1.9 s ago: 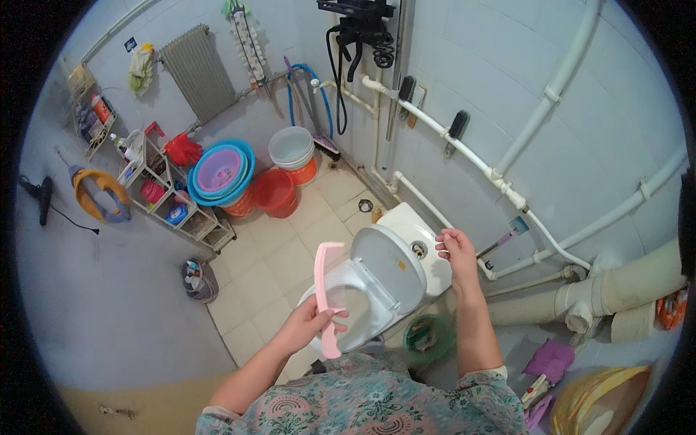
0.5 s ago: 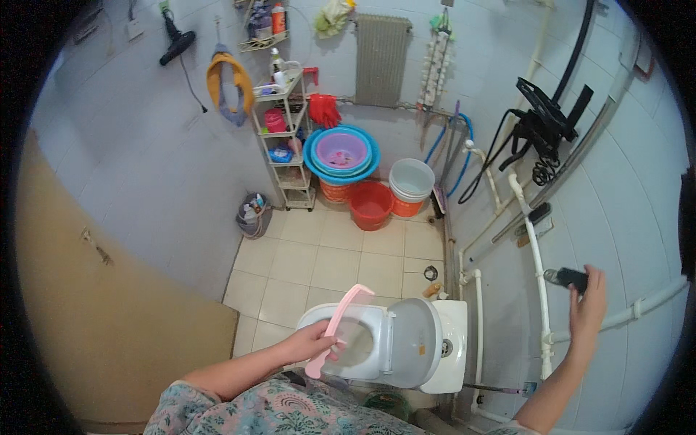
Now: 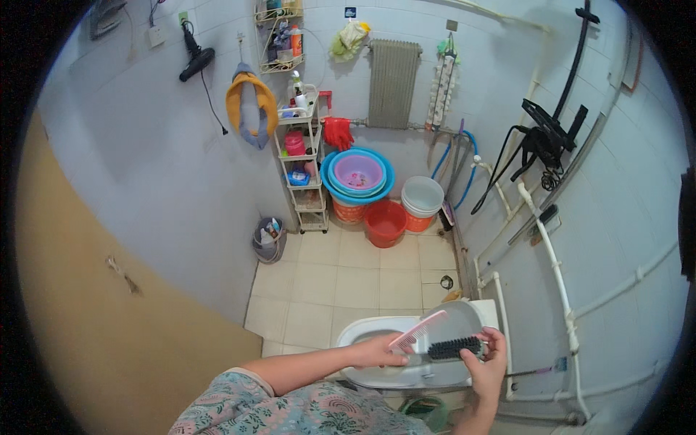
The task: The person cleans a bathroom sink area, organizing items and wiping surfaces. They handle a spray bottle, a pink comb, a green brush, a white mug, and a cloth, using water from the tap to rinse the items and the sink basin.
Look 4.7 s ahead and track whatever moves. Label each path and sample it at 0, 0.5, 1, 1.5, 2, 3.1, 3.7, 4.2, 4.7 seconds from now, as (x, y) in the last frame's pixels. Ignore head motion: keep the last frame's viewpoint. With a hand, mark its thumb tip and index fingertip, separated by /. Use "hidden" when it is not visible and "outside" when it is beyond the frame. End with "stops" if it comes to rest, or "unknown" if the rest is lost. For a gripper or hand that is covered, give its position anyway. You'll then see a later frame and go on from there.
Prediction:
pink comb: (409, 335) (348, 399) outside outside outside hidden hidden hidden hidden
green scrub brush: (448, 350) (363, 411) outside hidden hidden hidden hidden hidden hidden
left hand: (407, 362)/(413, 344) (330, 419)/(355, 406) outside outside outside unknown
right hand: (464, 355)/(486, 331) (365, 425)/(384, 414) outside unknown

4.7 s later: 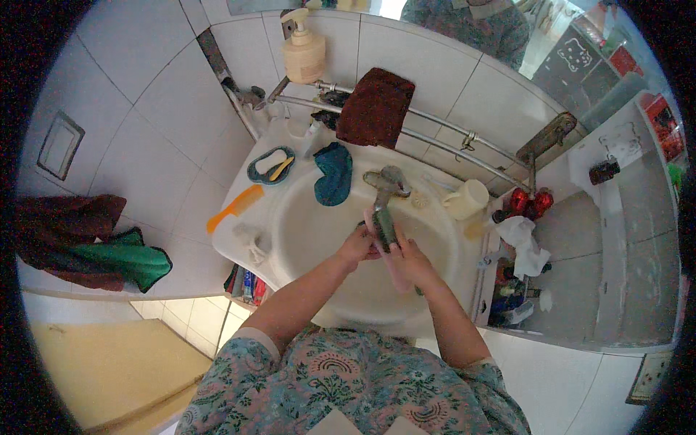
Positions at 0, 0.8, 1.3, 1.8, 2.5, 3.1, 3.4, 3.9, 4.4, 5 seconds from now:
pink comb: (387, 251) (376, 260) (367, 249) (365, 271) (362, 237) (345, 248) (348, 243) (338, 251) (354, 250) (351, 249)
green scrub brush: (390, 239) (379, 238) (366, 239) (354, 240) (366, 229) (355, 251) (364, 246) (356, 261) stops
left hand: (376, 233)/(380, 230) (370, 247)/(375, 247) (367, 249)/(371, 251) (365, 258)/(371, 260) (371, 245)/(374, 243) (359, 251)/(362, 242) (357, 243)/(360, 237) (343, 249)/(339, 244) stops
right hand: (392, 249)/(400, 228) (387, 257)/(395, 239) (372, 262)/(384, 243) (367, 262)/(380, 243) (377, 244)/(377, 225) (366, 251)/(363, 231) (371, 253)/(369, 233) (374, 231)/(368, 235) (430, 192)/(433, 193) (428, 177)/(426, 170)

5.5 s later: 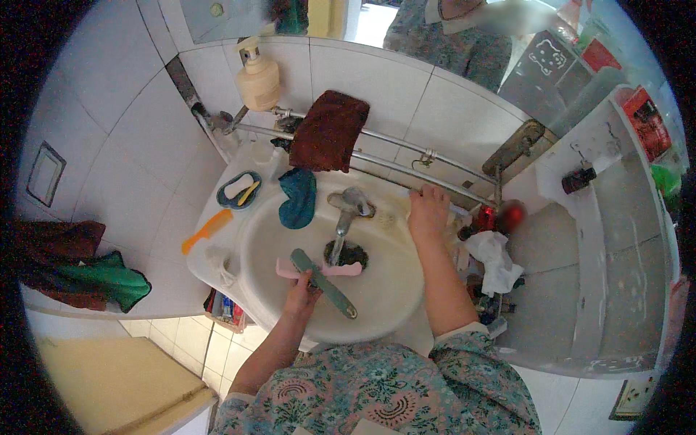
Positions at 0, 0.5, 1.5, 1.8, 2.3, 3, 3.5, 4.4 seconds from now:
pink comb: (319, 271) (317, 270) (298, 263) stops
white mug: (451, 223) (425, 220) (338, 250) (304, 258) (304, 261) (386, 228) (495, 166) (498, 158)
pale blue toothbrush: hidden (418, 194) (366, 208) (339, 221) (408, 212) (357, 195) (532, 149) (534, 144)
left hand: (308, 271)/(308, 265) (306, 272)/(308, 267) (344, 287)/(317, 253) (329, 285)/(309, 252) (320, 282)/(289, 249) (391, 262)/(366, 203) (402, 234)/(376, 173) (338, 251)/(325, 220)
right hand: (417, 202)/(416, 193) (421, 207)/(430, 189) (360, 265)/(350, 215) (339, 256)/(319, 224) (424, 201)/(385, 185) (391, 260)/(405, 195) (488, 173)/(524, 160) (495, 176)/(530, 171)

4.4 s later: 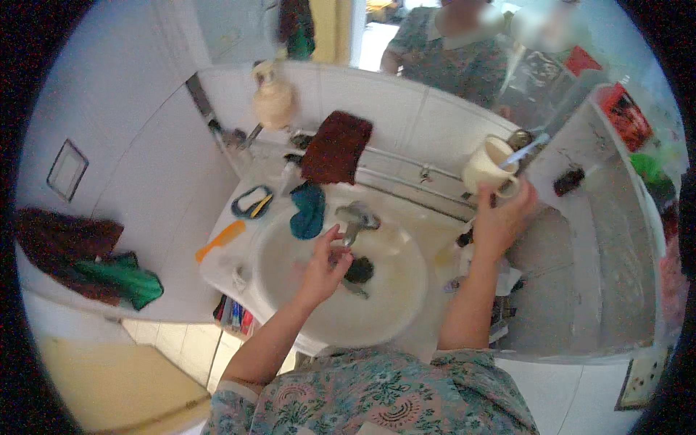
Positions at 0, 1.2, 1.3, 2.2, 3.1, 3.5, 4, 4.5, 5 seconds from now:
green scrub brush: (348, 283) (337, 282) (336, 275) stops
white mug: (490, 167) (480, 208) (480, 208) (430, 262) (387, 296) (368, 293) (400, 264) (455, 224) (453, 226)
pale blue toothbrush: (523, 152) (433, 235) (433, 235) hidden (377, 266) (351, 272) (424, 243) (474, 229) (470, 225)
left hand: (345, 258)/(334, 230) (343, 281)/(326, 268) (357, 271)/(341, 252) (407, 230)/(410, 229) (379, 302)/(388, 288) (364, 307)/(369, 296) (366, 294)/(370, 279) (350, 285)/(354, 271) (343, 278)/(348, 264)
right hand: (489, 184)/(521, 178) (363, 288)/(361, 284) (399, 264)/(389, 259) (442, 256)/(431, 244) (367, 311)/(382, 266) (353, 308)/(375, 262) (381, 279)/(413, 251) (438, 223)/(461, 222) (447, 228)/(464, 227)

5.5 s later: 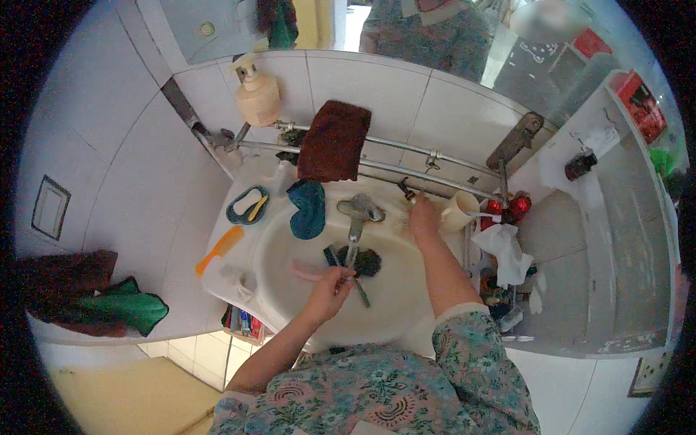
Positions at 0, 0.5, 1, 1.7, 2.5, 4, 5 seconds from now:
pink comb: (310, 272) (310, 272) (310, 272) (310, 272) (346, 278) (366, 290) (335, 278)
small spray bottle of yellow liquid: (413, 200) (433, 193) (434, 197) (426, 201) stops
left hand: (348, 284)/(351, 274) (353, 290)/(354, 282) (338, 289)/(341, 282) (329, 291)/(324, 283) (341, 269)/(351, 267) (353, 280)/(359, 277) (338, 273)/(336, 268)
right hand: (414, 212)/(420, 195) (424, 199)/(437, 183) (430, 190)/(441, 181) (393, 254)/(403, 238) (374, 291)/(370, 275) (363, 284)/(354, 270) (361, 283)/(355, 266)

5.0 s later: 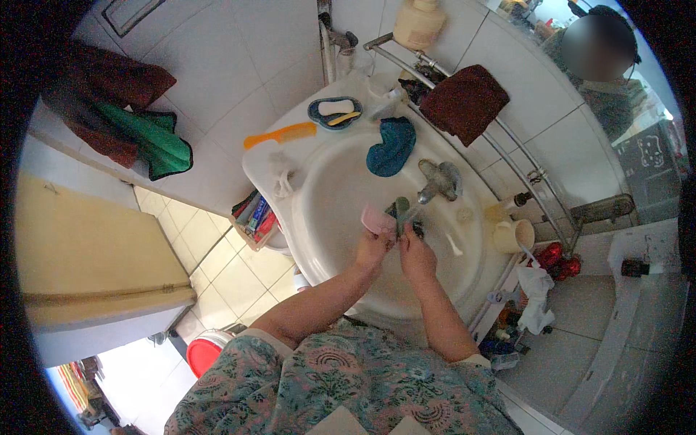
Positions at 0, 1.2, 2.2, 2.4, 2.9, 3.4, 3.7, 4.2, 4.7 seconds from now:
pink comb: (381, 225) (390, 250) (373, 218) (383, 228) (380, 228) (383, 235) (379, 232) (369, 211) (378, 210)
green scrub brush: (403, 222) (387, 225) (393, 224) (410, 217) (392, 225) (402, 238) (401, 238) (389, 234) (394, 237)
left hand: (383, 223)/(383, 218) (390, 240)/(392, 241) (382, 224)/(384, 223) (377, 218)/(382, 217) (387, 234)/(391, 236) (376, 235)/(385, 222) (369, 235)/(371, 220) (379, 226)/(385, 226) (382, 225)/(389, 227)
right hand: (399, 245)/(403, 227) (396, 245)/(394, 223) (400, 242)/(400, 225) (415, 233)/(418, 219) (399, 244)/(398, 226) (410, 230)/(403, 225) (402, 247)/(403, 225) (400, 255)/(399, 237) (405, 256)/(408, 235)

